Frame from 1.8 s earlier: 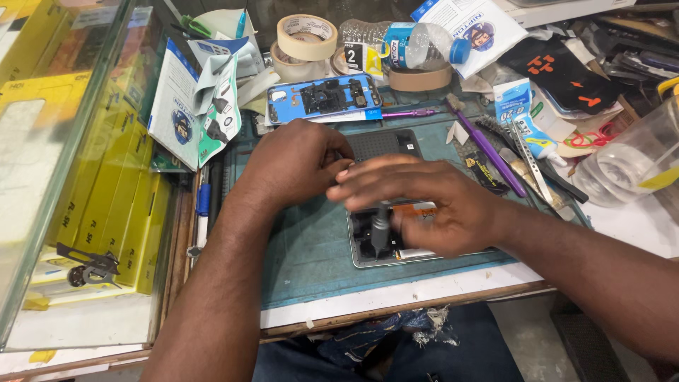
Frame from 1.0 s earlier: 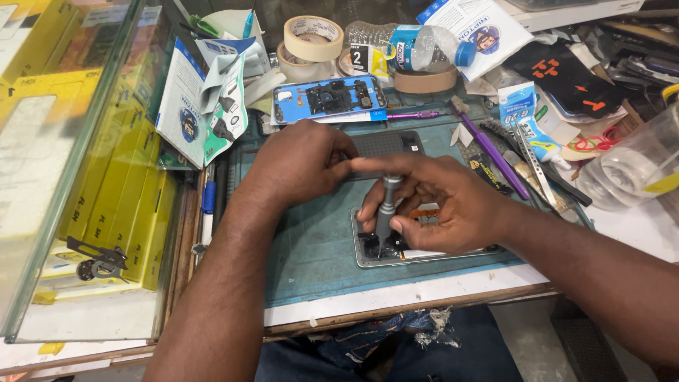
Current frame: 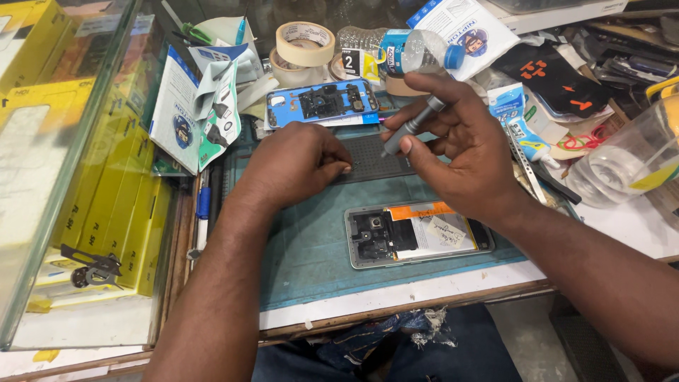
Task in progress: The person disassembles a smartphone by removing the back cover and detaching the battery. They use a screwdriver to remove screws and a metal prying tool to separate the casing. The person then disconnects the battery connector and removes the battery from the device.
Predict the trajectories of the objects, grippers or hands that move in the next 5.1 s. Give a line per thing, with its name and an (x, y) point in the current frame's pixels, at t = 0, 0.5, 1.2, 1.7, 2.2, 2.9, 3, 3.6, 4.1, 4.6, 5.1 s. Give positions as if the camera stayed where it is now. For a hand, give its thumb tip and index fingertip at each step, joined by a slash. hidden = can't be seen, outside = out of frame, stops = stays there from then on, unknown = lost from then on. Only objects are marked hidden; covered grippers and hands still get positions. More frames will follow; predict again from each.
grey precision screwdriver: (412, 126) (393, 200) (389, 211) (394, 221) (392, 226) (392, 222) (394, 225) (392, 215) stops
right hand: (405, 145)/(410, 81) (390, 225)/(366, 175) (387, 238)/(362, 198) (397, 246)/(374, 222) (409, 236)/(369, 223) (394, 230)/(368, 215) (416, 221)/(375, 215) (396, 225)/(365, 208) (402, 225)/(373, 216) (398, 221)/(363, 206) (394, 245)/(363, 205)

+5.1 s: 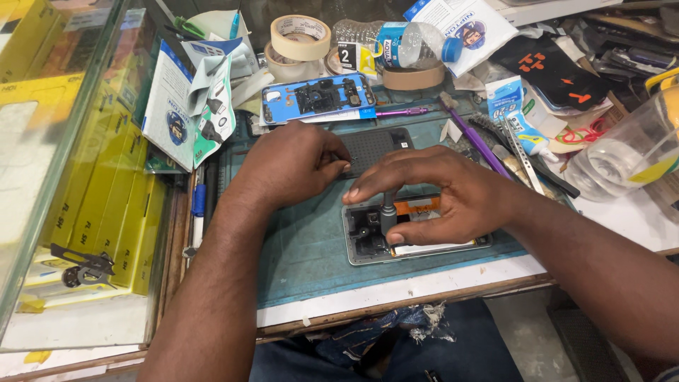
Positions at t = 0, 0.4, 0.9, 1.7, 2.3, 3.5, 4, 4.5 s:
grey precision screwdriver: (388, 214) (386, 213) (388, 202) (406, 126) (435, 98) (433, 119) (442, 127) (442, 127)
left hand: (340, 171)/(341, 162) (337, 171)/(341, 162) (336, 169)/(343, 160) (363, 187)/(365, 181) (334, 163)/(337, 155) (341, 170)/(339, 162) (342, 172)/(340, 163) (362, 186)/(355, 171)
right hand: (392, 241)/(360, 201) (397, 216)/(354, 194) (394, 214)/(356, 165) (402, 149)/(400, 76) (417, 118)/(426, 41) (421, 137)/(435, 109) (424, 253)/(405, 195) (422, 250)/(410, 191)

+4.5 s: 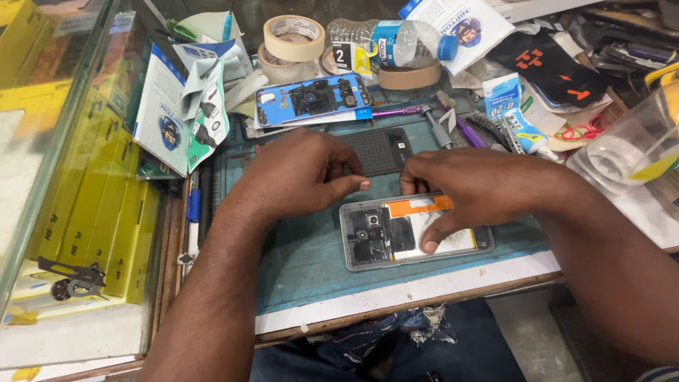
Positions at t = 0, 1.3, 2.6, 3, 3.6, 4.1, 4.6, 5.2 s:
smartphone with exposed battery: (416, 229) (402, 208) (404, 215) (402, 203) (391, 149) (376, 182) (391, 177) (388, 175)
left hand: (362, 191)/(354, 176) (351, 191)/(346, 190) (358, 218)/(346, 203) (362, 206)/(349, 194) (357, 227)/(371, 141) (383, 178)/(399, 145) (387, 190)/(390, 156) (384, 187)/(382, 151)
right hand: (424, 256)/(411, 195) (441, 168)/(432, 193) (462, 228)/(468, 206) (457, 213)/(437, 192) (464, 129)/(449, 113) (433, 147)/(419, 146) (551, 284)/(551, 261) (434, 341)/(432, 329)

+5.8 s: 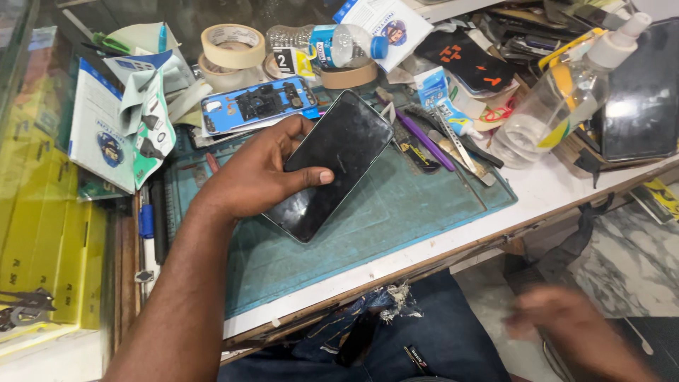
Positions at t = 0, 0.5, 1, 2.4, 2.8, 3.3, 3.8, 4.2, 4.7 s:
smartphone with exposed battery: (328, 166) (343, 163) (355, 191) (330, 99) (310, 99) (347, 150) (352, 169) (335, 145) (329, 132)
SIM ejector pin on a cord: hidden (486, 268) (402, 81) (355, 242) (417, 197) (435, 194) (504, 251) (460, 247) (405, 242)
left hand: (331, 179)/(330, 142) (337, 183)/(343, 134) (340, 208)/(353, 170) (305, 144)/(296, 96) (301, 130)/(284, 82) (333, 178)/(332, 129) (342, 190)/(348, 145) (327, 164)/(324, 118) (320, 145)/(316, 104)
right hand: (535, 308)/(526, 312) (480, 172)/(449, 162) outside/(362, 33) (385, 207)/(330, 213) (434, 264)/(436, 207) (459, 269)/(455, 219) (471, 269)/(452, 223) (490, 229)/(446, 178) (380, 198)/(363, 199)

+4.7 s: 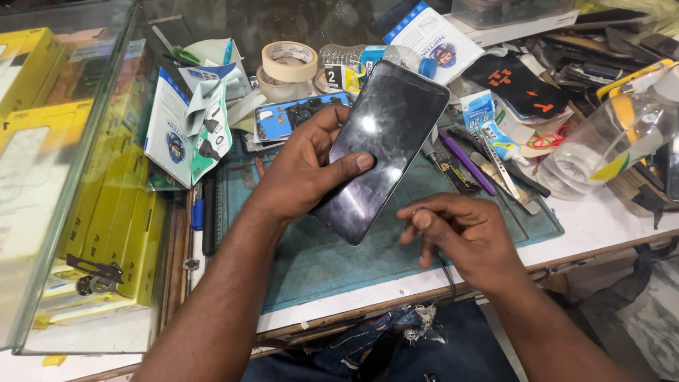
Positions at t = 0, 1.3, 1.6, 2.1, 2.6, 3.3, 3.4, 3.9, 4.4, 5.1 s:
smartphone with exposed battery: (379, 152) (382, 155) (380, 150) (382, 152) (388, 153) (366, 131) (366, 134) (379, 142) (331, 109) (307, 101)
SIM ejector pin on a cord: (442, 263) (422, 233) (401, 234) (402, 235) (397, 237) hidden hidden hidden hidden hidden
left hand: (371, 163)/(369, 125) (376, 160)/(379, 124) (373, 155)/(377, 115) (376, 156)/(378, 116) (382, 157)/(382, 117) (361, 137)/(357, 106) (362, 141)/(356, 107) (373, 149)/(369, 114) (338, 115)/(318, 90) (313, 106)/(287, 86)
right hand: (422, 218)/(404, 217) (412, 223)/(403, 231) (391, 237)/(385, 222) (393, 238)/(385, 220) (390, 232)/(390, 224) outside (462, 380)/(468, 373) (607, 347)/(601, 309) (363, 182)/(361, 179) (352, 166)/(358, 164)

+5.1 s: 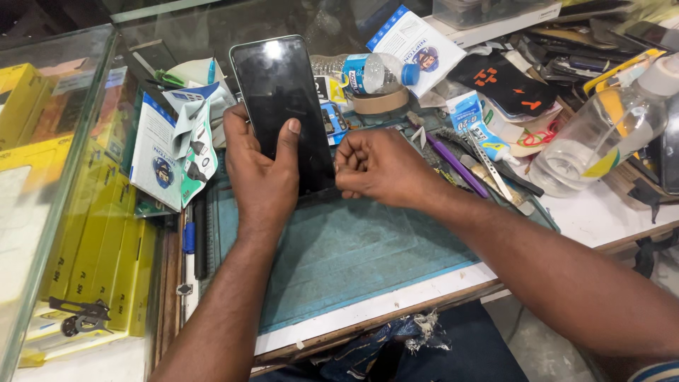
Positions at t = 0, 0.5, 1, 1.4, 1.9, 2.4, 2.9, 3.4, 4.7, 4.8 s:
smartphone with exposed battery: (286, 117) (280, 114) (281, 115) (279, 117) (274, 116) (290, 115) (373, 161) (347, 146) (344, 191) (339, 200)
small SIM card tray: hidden (337, 163) (337, 169) (338, 169) (364, 160) (363, 162) hidden hidden hidden hidden
left hand: (293, 122)/(265, 103) (289, 119)/(260, 102) (289, 121)/(262, 101) (285, 120)/(259, 100) (281, 117)/(255, 96) (301, 125)/(267, 103) (344, 182)/(360, 160) (318, 137)/(246, 67) (303, 141)/(345, 160) (331, 160)/(354, 152)
right hand: (339, 178)/(345, 176) (347, 158)/(343, 158) (344, 162)/(341, 164) (347, 154)/(349, 157) (366, 154)/(373, 156) (377, 108)/(361, 135) (409, 122)/(376, 139) (394, 143)/(374, 101) (381, 182)/(356, 171) (382, 184)/(356, 176)

